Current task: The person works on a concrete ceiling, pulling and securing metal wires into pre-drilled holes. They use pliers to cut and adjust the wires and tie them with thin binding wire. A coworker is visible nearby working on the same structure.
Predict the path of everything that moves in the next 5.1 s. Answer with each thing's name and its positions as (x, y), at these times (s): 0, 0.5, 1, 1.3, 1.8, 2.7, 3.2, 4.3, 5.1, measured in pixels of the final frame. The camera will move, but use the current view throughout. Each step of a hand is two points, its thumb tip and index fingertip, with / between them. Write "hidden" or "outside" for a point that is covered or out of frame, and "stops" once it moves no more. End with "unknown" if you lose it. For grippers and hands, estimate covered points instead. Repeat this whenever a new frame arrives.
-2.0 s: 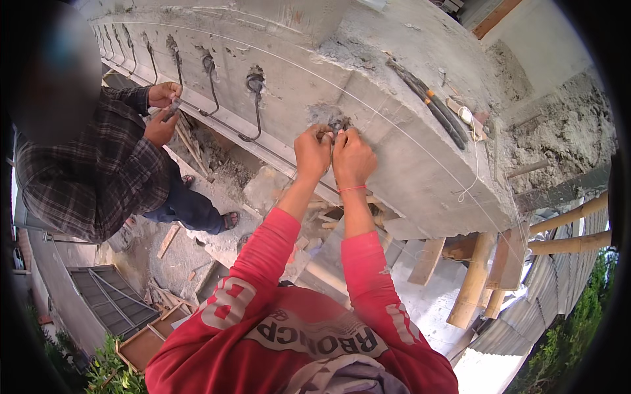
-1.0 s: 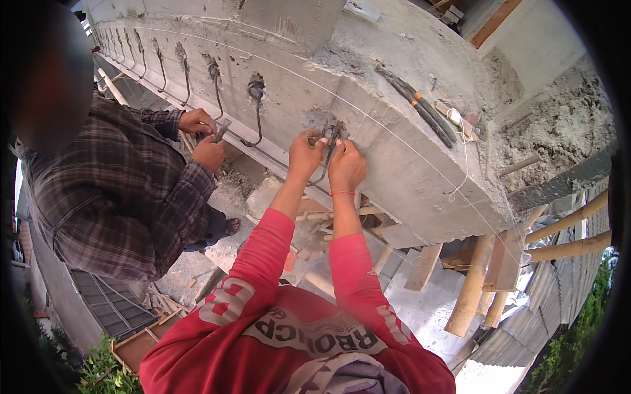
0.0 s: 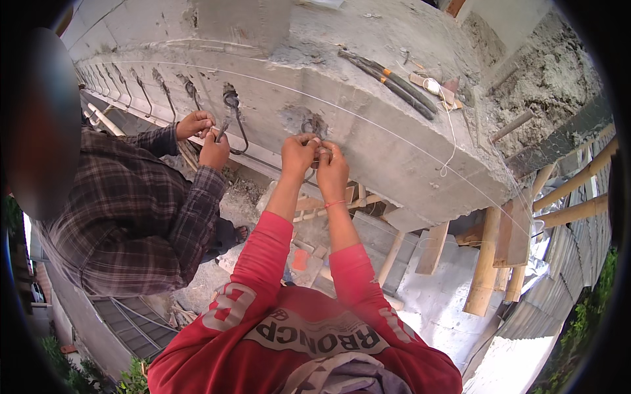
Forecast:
thin binding wire: (317, 145) (316, 140) (314, 140) (310, 140) (302, 133) (301, 135) (308, 130) (310, 136) (311, 139)
left hand: (316, 140)/(317, 138) (315, 139)/(315, 135) (312, 130)/(314, 131) (307, 130)/(305, 131) (294, 117)/(291, 118) (292, 111)/(287, 116) (301, 114)/(300, 112) (299, 123)/(291, 126) (301, 121)/(303, 126)
right hand: (322, 149)/(320, 144) (320, 140)/(322, 137) (317, 146)/(316, 141) (311, 144)/(309, 145) (306, 137)/(301, 134) (305, 139)/(301, 139) (314, 135)/(311, 134) (315, 142)/(312, 141) (321, 145)/(312, 144)

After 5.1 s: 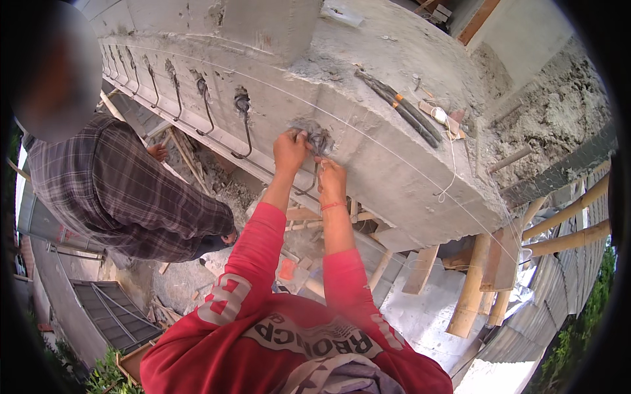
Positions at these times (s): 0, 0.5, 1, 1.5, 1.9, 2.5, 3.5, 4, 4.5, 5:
thin binding wire: (314, 152) (315, 151) (321, 169) (330, 152) (328, 144) (329, 141) (323, 141) (322, 140) (321, 135) (318, 133)
left hand: (306, 133)/(307, 138) (308, 135)/(304, 134) (310, 141)/(306, 134) (317, 136)/(316, 132) (318, 134)/(316, 132) (321, 126)/(315, 130) (306, 138)/(307, 135) (306, 142)/(308, 137) (304, 137)/(305, 132) (306, 135)/(304, 132)
right hand: (323, 158)/(314, 157) (324, 157)/(315, 157) (328, 179)/(323, 178) (337, 158)/(337, 159) (333, 153)/(334, 149) (337, 156)/(336, 149) (333, 153)/(333, 148) (335, 155)/(331, 145) (333, 150)/(331, 143) (331, 147)/(328, 137)

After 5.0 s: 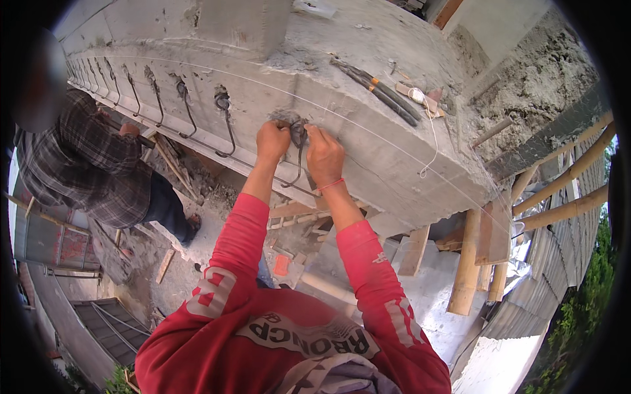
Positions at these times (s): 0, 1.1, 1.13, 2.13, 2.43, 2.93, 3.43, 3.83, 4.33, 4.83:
thin binding wire: (299, 125) (294, 133) (295, 134) (299, 127) (299, 129) (295, 140) (297, 142) (301, 139) (297, 134) (294, 133)
right hand: (312, 136)/(308, 127) (306, 145)/(305, 140) (306, 145)/(305, 141) (314, 141)/(309, 131) (311, 139)/(307, 131) (301, 155)/(302, 144) (306, 156)/(306, 147) (311, 142)/(313, 131) (304, 140)/(302, 132) (302, 140)/(303, 129)

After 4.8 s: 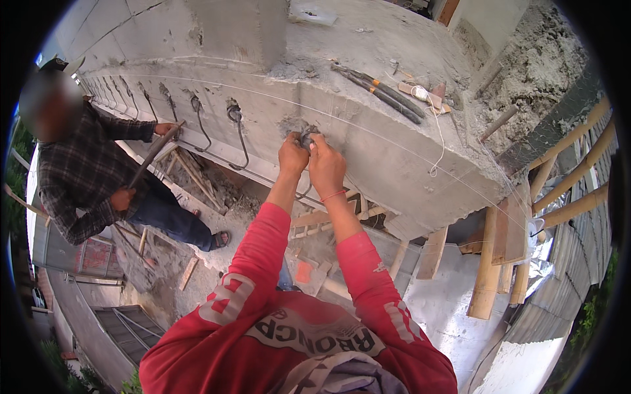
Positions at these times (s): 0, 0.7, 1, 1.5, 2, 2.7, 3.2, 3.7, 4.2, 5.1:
left hand: (303, 146)/(299, 137) (296, 150)/(301, 137) (298, 145)/(301, 140) (299, 146)/(303, 136) (297, 143)/(302, 134) (306, 141)/(308, 146) stops
right hand: (313, 146)/(314, 135) (302, 153)/(304, 140) (302, 152)/(305, 139) (302, 153)/(310, 140) (308, 147)/(305, 141) (312, 142)/(309, 145) (319, 141)/(324, 138) (321, 146)/(322, 137) stops

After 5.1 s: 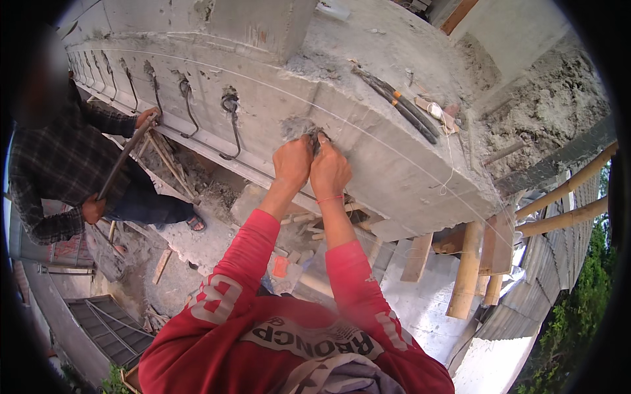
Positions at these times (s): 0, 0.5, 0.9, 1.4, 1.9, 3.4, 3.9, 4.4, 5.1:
thin binding wire: (315, 138) (313, 141) (314, 141) (316, 139) (316, 148) (308, 152) (311, 150) (303, 149) (317, 152)
right hand: (322, 148)/(319, 137) (320, 146)/(321, 140) (321, 142)/(321, 137) (317, 141)/(320, 139) (322, 157)/(318, 157) (308, 167)/(306, 161) (320, 155)/(316, 153) (314, 170)/(311, 152) (320, 159)/(318, 158)

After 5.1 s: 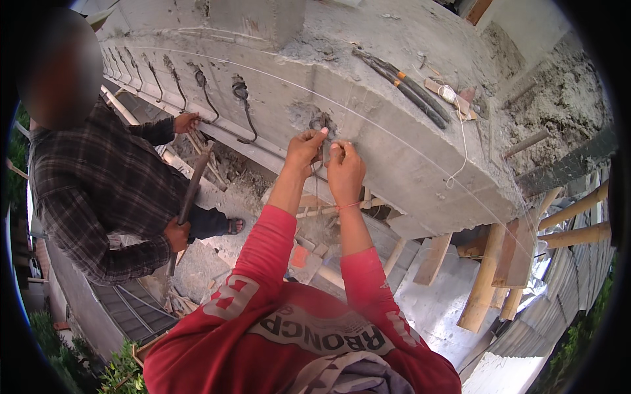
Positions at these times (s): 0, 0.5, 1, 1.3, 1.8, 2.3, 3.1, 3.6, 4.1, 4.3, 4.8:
long black pliers with orange bands: (399, 80) (399, 80) (399, 80) (399, 80) (399, 80) (399, 80) (399, 80) (406, 82) (507, 82) (367, 201) (337, 182)
left hand: (324, 131)/(323, 137) (319, 137)/(324, 136) (316, 130)/(318, 134) (326, 135)/(325, 138) (312, 140)/(313, 137) (318, 130)/(322, 133) (323, 133)/(323, 143) stops
right hand: (331, 148)/(330, 147) (324, 132)/(330, 138) (331, 132)/(335, 138) (322, 135)/(321, 136) (330, 136)/(317, 141) (333, 143)/(331, 138) (317, 187)/(316, 175) (417, 94)/(430, 96) (459, 131)/(485, 111) (349, 229)/(357, 223) (329, 188)/(332, 183)

